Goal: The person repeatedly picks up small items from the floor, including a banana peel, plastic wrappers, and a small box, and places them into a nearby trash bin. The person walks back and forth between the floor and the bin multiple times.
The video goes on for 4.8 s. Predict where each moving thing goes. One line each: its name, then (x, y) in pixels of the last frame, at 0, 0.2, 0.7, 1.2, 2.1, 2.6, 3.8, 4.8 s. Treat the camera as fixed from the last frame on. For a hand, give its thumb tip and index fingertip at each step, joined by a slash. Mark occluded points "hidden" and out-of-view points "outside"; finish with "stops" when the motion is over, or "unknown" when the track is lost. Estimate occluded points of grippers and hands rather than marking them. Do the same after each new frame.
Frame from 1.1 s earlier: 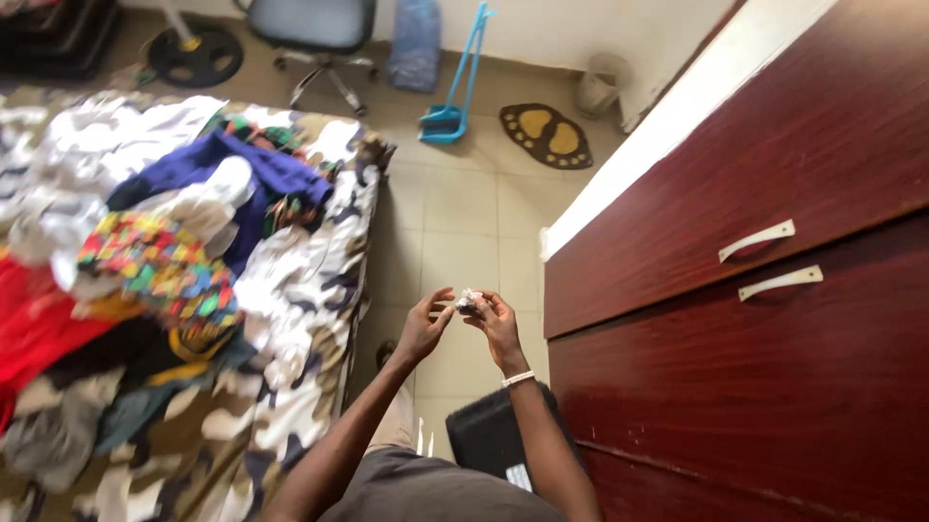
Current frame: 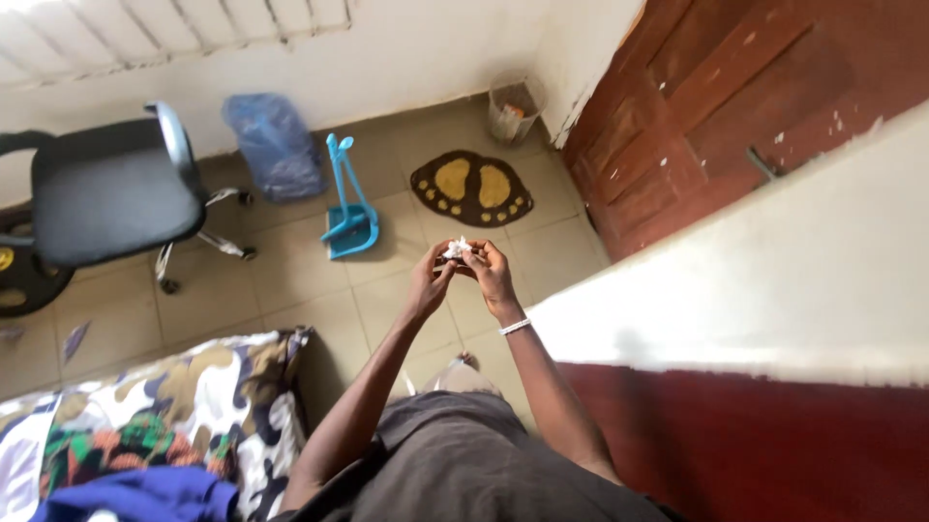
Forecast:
crumpled white wrapper: (457, 249) (476, 197) (511, 102) (540, 60) hidden hidden hidden hidden
left hand: (456, 261)/(452, 241) (470, 203)/(467, 186) (493, 95)/(495, 82) (518, 44)/(517, 35) (516, 11)/(507, 4) (398, 38)/(377, 33) outside outside
right hand: (466, 251)/(464, 246) (484, 196)/(483, 194) (517, 104)/(518, 105) (543, 57)/(548, 60) (529, 18)/(527, 11) (410, 34)/(397, 32) outside outside

